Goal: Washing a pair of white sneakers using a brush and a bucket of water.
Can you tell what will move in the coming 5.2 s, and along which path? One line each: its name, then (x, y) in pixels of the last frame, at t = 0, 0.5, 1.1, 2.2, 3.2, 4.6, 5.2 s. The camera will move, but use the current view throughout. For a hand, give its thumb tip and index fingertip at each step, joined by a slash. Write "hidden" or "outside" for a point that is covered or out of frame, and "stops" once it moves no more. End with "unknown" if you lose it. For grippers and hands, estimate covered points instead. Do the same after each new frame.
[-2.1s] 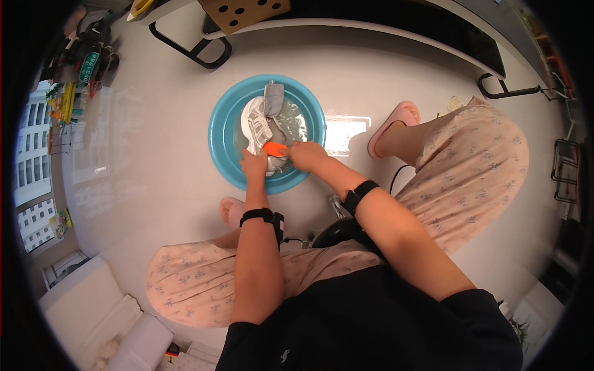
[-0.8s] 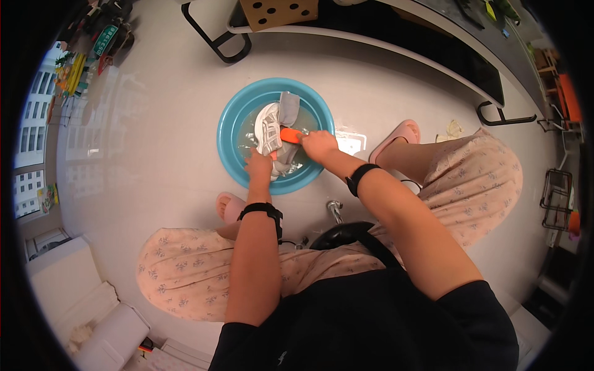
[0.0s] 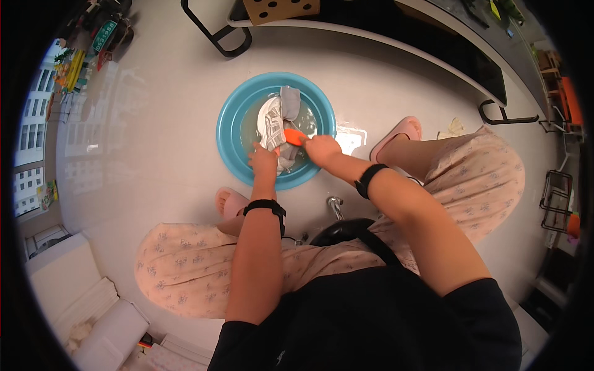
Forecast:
white and grey sneaker: (277, 129) (274, 132) (277, 131) (280, 134) (265, 134) (275, 140) (273, 136)
orange scrub brush: (296, 137) (290, 155) (294, 131) (296, 155) (285, 152) (296, 159) (303, 140)
left hand: (275, 149)/(254, 141) (274, 151)/(251, 144) (274, 152)/(253, 142) (283, 155)/(257, 143) (272, 148)/(247, 152) (276, 154)/(256, 150) (276, 151)/(254, 152)
right hand: (311, 150)/(308, 146) (312, 161)/(313, 161) (305, 141)/(303, 139) (313, 159)/(314, 160) (308, 161)/(308, 162) (310, 166)/(306, 162) (317, 155)/(313, 144)

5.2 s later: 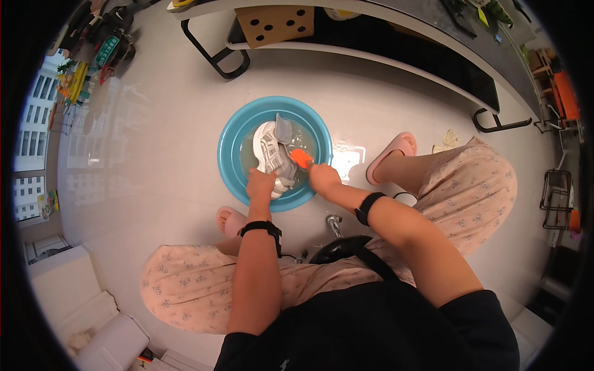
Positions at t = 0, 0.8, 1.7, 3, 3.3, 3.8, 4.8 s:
white and grey sneaker: (273, 155) (269, 156) (270, 156) (272, 157) (272, 156) (264, 161) (264, 164)
orange scrub brush: (302, 159) (285, 176) (290, 173) (290, 175) (296, 166) (283, 170) (281, 173)
right hand: (315, 172)/(311, 162) (309, 183)/(297, 175) (303, 180)/(301, 176) (307, 182)/(300, 175) (312, 179)/(303, 167) (298, 181)/(288, 172) (300, 179)/(297, 176)

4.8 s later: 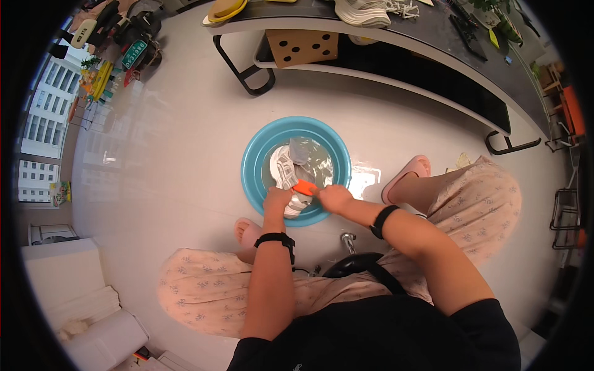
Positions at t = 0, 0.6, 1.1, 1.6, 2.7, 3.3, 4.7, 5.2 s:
white and grey sneaker: (289, 178) (299, 174) (296, 174) (294, 172) (294, 174) (299, 172) (299, 171) (304, 168)
orange scrub brush: (305, 188) (321, 176) (320, 179) (312, 172) (315, 188) (322, 174) (329, 174) (337, 162)
left hand: (293, 187)/(276, 191) (306, 185)/(282, 185) (300, 186)/(281, 186) (299, 185)/(280, 184) (298, 189)/(281, 187) (302, 187)/(284, 183) (304, 184)/(286, 186) (315, 174)/(313, 175)
right hand: (323, 195)/(320, 192) (334, 184)/(331, 179) (329, 188)/(331, 187) (320, 180)/(319, 176) (325, 198)/(322, 190) (331, 182)/(331, 179) (338, 181)/(342, 177) (340, 171)/(349, 177)

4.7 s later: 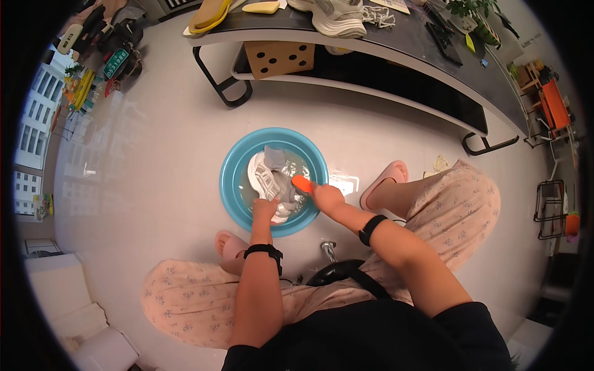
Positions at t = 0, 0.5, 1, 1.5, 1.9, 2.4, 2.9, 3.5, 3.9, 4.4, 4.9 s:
white and grey sneaker: (272, 184) (277, 180) (267, 170) (261, 171) (260, 186) (252, 182) (256, 177) (277, 172) (268, 172) (259, 181) (277, 177)
orange scrub brush: (303, 185) (309, 172) (309, 159) (301, 158) (292, 163) (299, 172) (278, 186) (298, 184) (284, 185) (269, 192) (294, 192)
left hand: (278, 196)/(260, 199) (289, 185)/(286, 186) (297, 180)/(281, 179) (275, 170)/(263, 171) (229, 168)/(225, 177) (245, 169)/(224, 167) (257, 174)/(238, 169) (265, 175)/(248, 168) (257, 172)/(238, 168) (247, 185)/(231, 178) (263, 183)/(249, 175)
right hand: (312, 191)/(315, 187) (313, 181)/(322, 186) (299, 174)/(308, 182) (302, 177)/(302, 172) (302, 183)/(300, 173) (305, 176)/(307, 170) (296, 195)/(287, 184) (302, 189)/(302, 179) (293, 191)/(294, 188) (273, 196)/(272, 193) (295, 196)/(296, 194)

